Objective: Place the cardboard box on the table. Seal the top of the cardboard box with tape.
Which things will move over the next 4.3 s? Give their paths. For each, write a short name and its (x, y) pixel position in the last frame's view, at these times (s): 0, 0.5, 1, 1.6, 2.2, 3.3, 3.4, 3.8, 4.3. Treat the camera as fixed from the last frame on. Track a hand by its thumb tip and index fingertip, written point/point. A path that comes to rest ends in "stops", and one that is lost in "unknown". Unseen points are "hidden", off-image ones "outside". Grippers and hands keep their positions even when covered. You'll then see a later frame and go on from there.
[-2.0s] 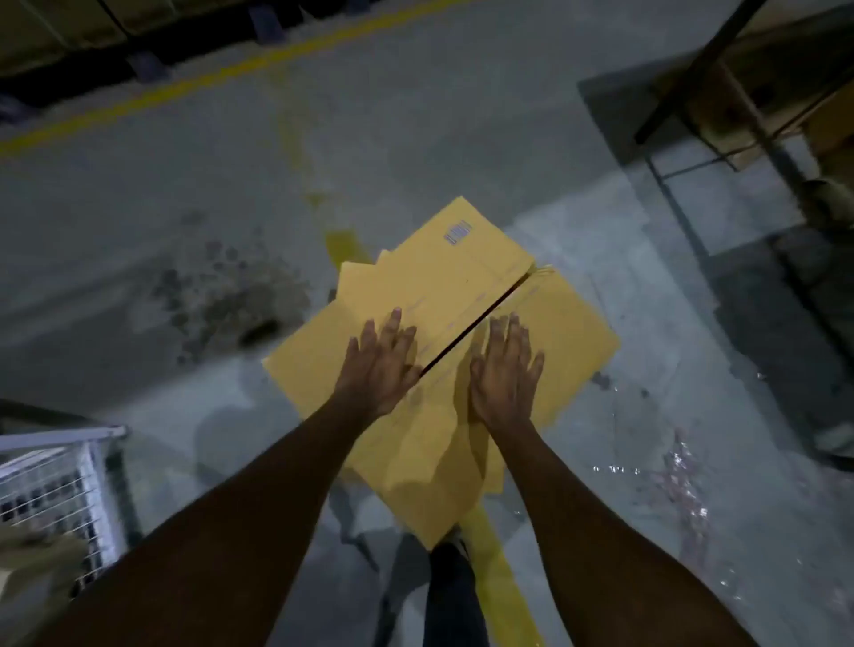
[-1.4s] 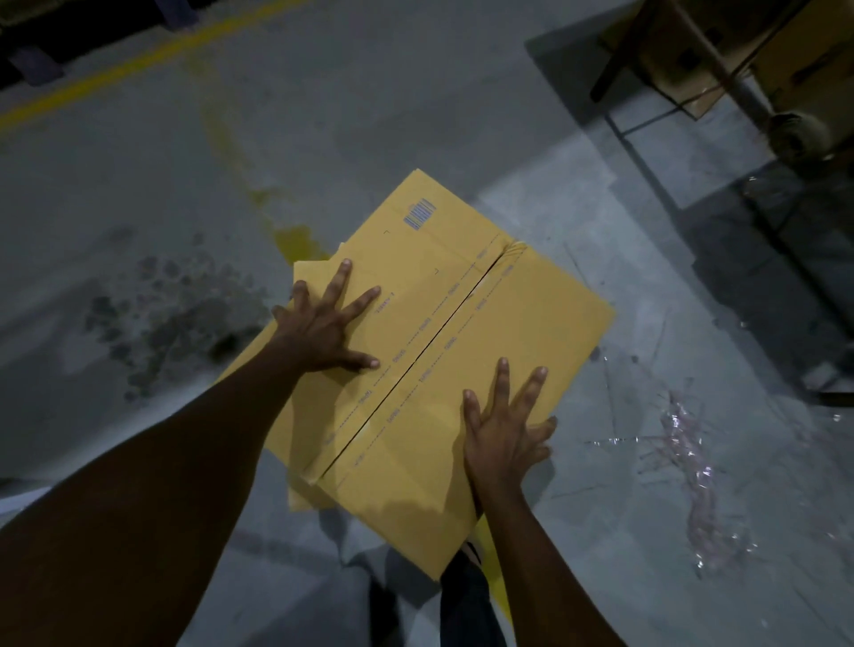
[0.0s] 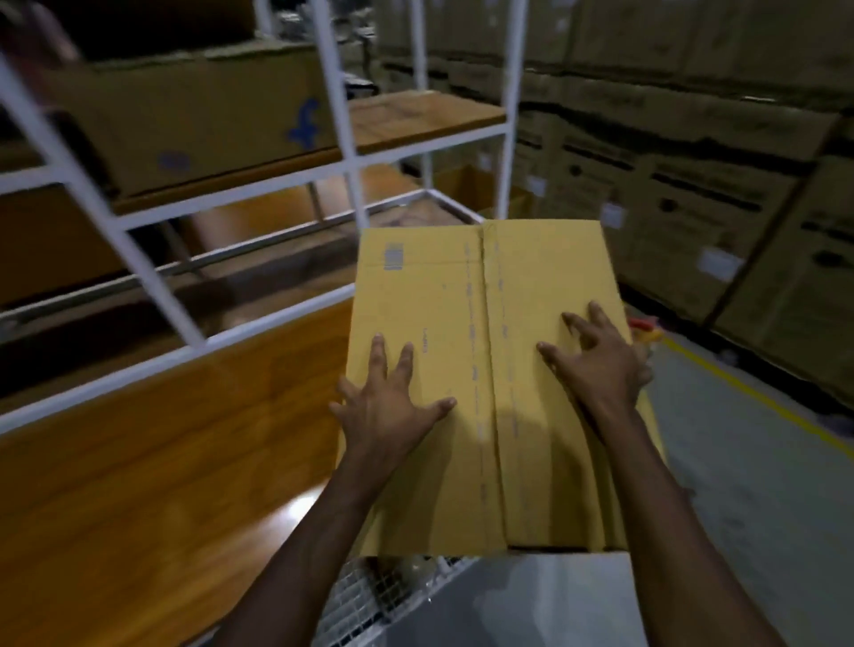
yellow-brown cardboard box: (491, 387) (396, 423) (391, 391) (388, 353) (393, 352) (458, 371) (460, 370) (466, 373) (487, 365)
red handheld tape dispenser: (643, 334) (643, 334) (621, 278) (593, 289) (592, 288) (431, 240) (415, 251) (403, 272) (435, 271)
left hand: (453, 397)/(406, 340) (476, 415)/(451, 356) (537, 355)/(499, 309) (506, 270)/(468, 257) (470, 270)/(454, 261) (377, 369)/(353, 348) (382, 376)/(360, 351) (392, 383)/(361, 361) (411, 382)/(375, 361)
right hand: (540, 340)/(567, 313) (434, 321)/(427, 301) (564, 295)/(560, 278) (603, 315)/(607, 314) (597, 315)/(604, 314) (446, 277)/(457, 264) (433, 287)/(442, 268) (439, 294)/(442, 281) (445, 295)/(440, 285)

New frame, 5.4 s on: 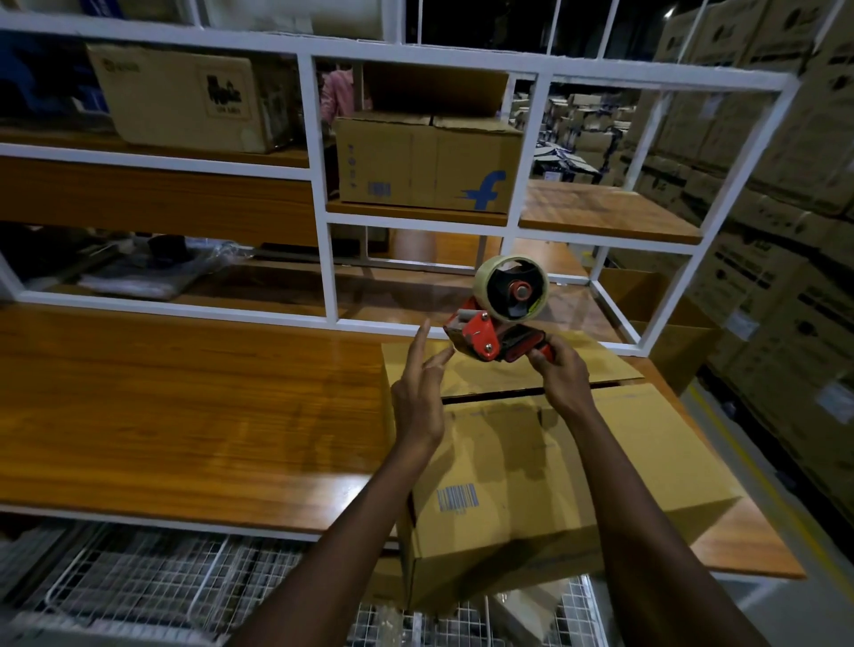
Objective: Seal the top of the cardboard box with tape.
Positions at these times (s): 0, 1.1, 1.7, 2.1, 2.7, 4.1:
red handheld tape dispenser: (503, 313) (485, 328) (459, 344) (448, 363) (444, 383) (441, 387)
left hand: (438, 361)/(438, 328) (432, 378)/(420, 386) (383, 406)/(367, 395) (375, 416)/(361, 404) (378, 428)/(362, 419) (412, 441)/(381, 401)
right hand: (530, 348)/(526, 338) (516, 362)/(514, 345) (494, 375)/(492, 352) (482, 390)/(480, 367) (481, 402)/(475, 378) (475, 390)/(476, 380)

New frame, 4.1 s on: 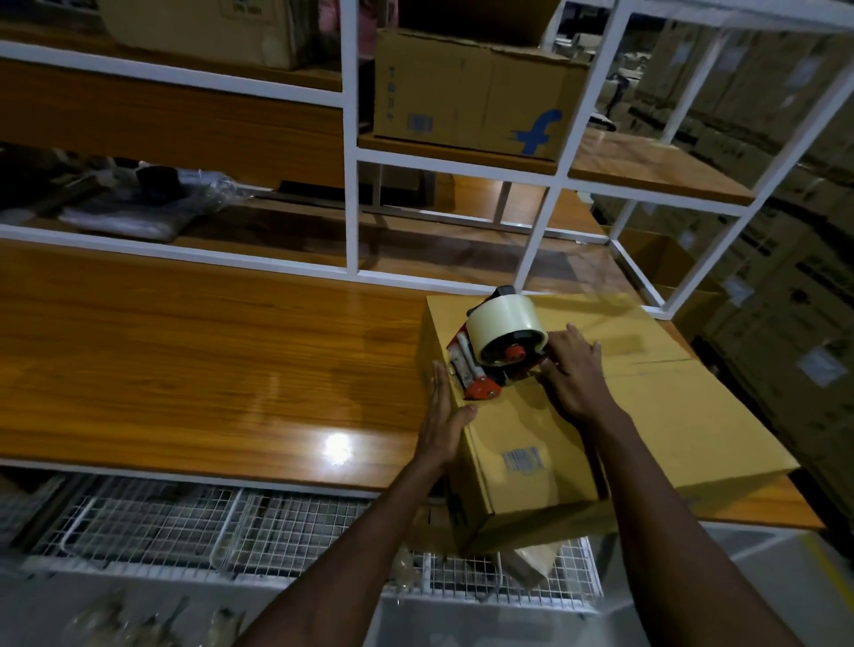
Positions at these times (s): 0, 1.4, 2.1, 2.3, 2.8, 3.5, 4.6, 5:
yellow-brown cardboard box: (587, 414) (589, 409) (575, 411) (561, 410) (505, 405) (520, 409) (531, 407) (523, 402)
red handheld tape dispenser: (500, 347) (544, 335) (599, 332) (589, 335) (549, 335) (623, 350) (720, 372) (722, 377)
left hand: (479, 402)/(436, 359) (498, 383)/(473, 344) (546, 383)/(525, 346) (536, 387)/(515, 345) (499, 375)/(491, 335) (511, 373)/(503, 338) (640, 407)/(613, 359) (694, 435)/(651, 369)
right hand: (541, 351)/(536, 340) (602, 346)/(589, 330) (650, 343)/(635, 326) (645, 347)/(630, 331) (600, 355)/(594, 337) (667, 375)/(655, 370) (757, 408)/(746, 390) (760, 413)/(738, 395)

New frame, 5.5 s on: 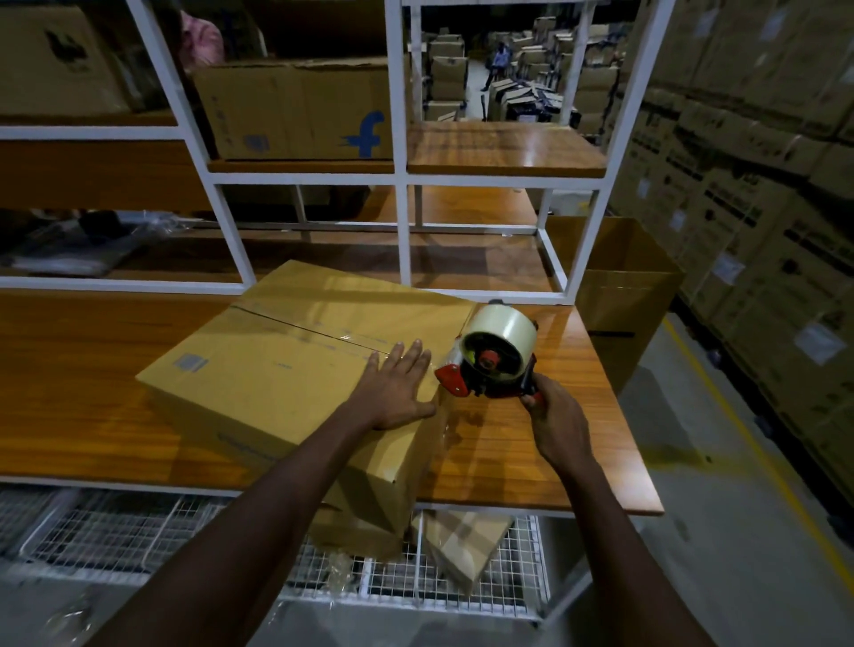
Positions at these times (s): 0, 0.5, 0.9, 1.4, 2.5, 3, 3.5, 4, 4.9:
yellow-brown cardboard box: (318, 384) (320, 385) (320, 382) (323, 381) (321, 377) (318, 376) (316, 373) (295, 369) (289, 383)
red handheld tape dispenser: (491, 355) (498, 385) (511, 386) (513, 391) (476, 397) (529, 362) (549, 326) (506, 284) (355, 286)
left hand: (437, 407)/(427, 348) (437, 406)/(427, 349) (434, 406)/(427, 350) (434, 406)/(428, 350) (439, 404)/(427, 351) (442, 412)/(435, 366) (454, 434)/(432, 372) (407, 400)/(417, 362) (257, 386)/(260, 353)
right hand: (525, 389)/(519, 378) (525, 417)/(521, 404) (535, 423)/(531, 405) (538, 431)/(534, 411) (506, 431)/(505, 428) (561, 406)/(564, 393) (586, 361)/(588, 351) (531, 325)/(534, 315) (373, 326)/(395, 314)

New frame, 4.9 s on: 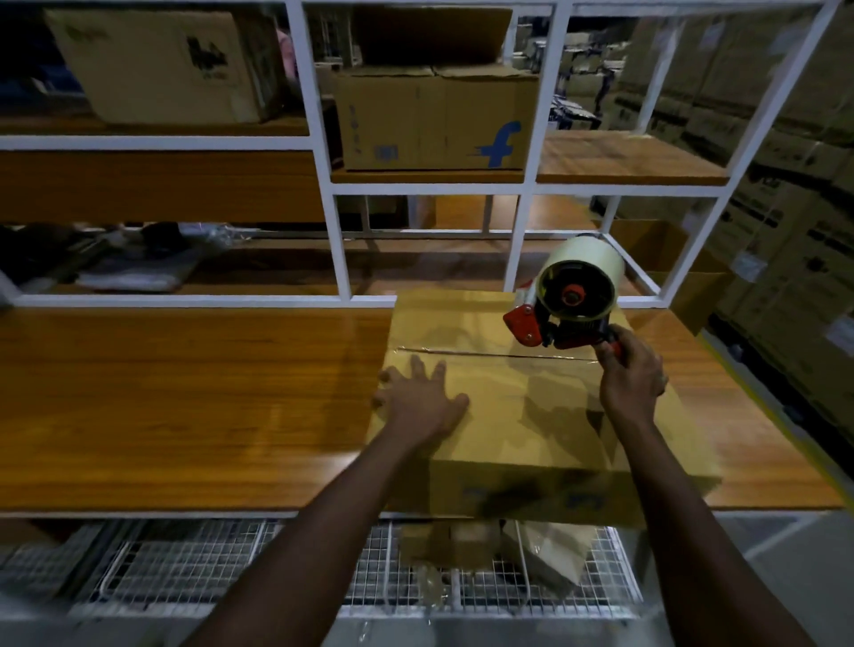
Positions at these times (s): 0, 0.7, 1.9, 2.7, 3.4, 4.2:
yellow-brown cardboard box: (527, 400) (623, 425) (643, 412) stops
red handheld tape dispenser: (567, 299) (697, 317) (721, 340) (682, 360) (641, 390) (603, 413)
left hand: (461, 403)/(443, 370) (605, 487)/(598, 427) (594, 360)/(606, 359) (577, 402)/(567, 393) (492, 437)/(479, 413) (506, 462)/(492, 452)
right hand: (605, 338)/(610, 326) (752, 366)/(742, 347) (778, 386)/(756, 365) (731, 407)/(722, 380) (694, 428)/(684, 404) (668, 436)/(650, 410)

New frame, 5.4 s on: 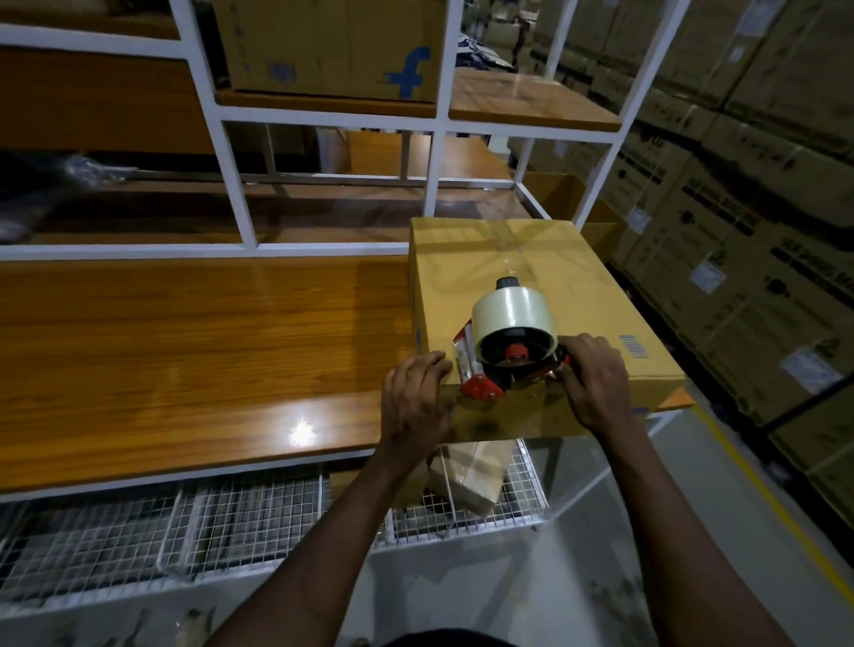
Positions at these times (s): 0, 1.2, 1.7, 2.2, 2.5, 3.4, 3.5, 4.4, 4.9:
yellow-brown cardboard box: (534, 327) (544, 323) (544, 323) (547, 318) (543, 317) (510, 318) (513, 319) (525, 315) (503, 311)
red handheld tape dispenser: (508, 344) (561, 334) (582, 330) (640, 328) (638, 327) (614, 338) (630, 344) (606, 377) (619, 373)
left hand: (450, 399)/(444, 366) (447, 384)/(461, 347) (497, 399)/(506, 345) (532, 388)/(534, 342) (545, 382)/(559, 346) (514, 393)/(532, 349) (515, 388)/(532, 347) (521, 385)/(531, 344) (518, 385)/(526, 344)
right hand: (556, 356)/(555, 345) (626, 350)/(610, 334) (638, 348)/(618, 331) (687, 348)/(667, 328) (689, 349)/(671, 328) (664, 366)/(642, 347) (674, 373)/(650, 355) (651, 400)/(637, 384) (656, 407)/(643, 399)

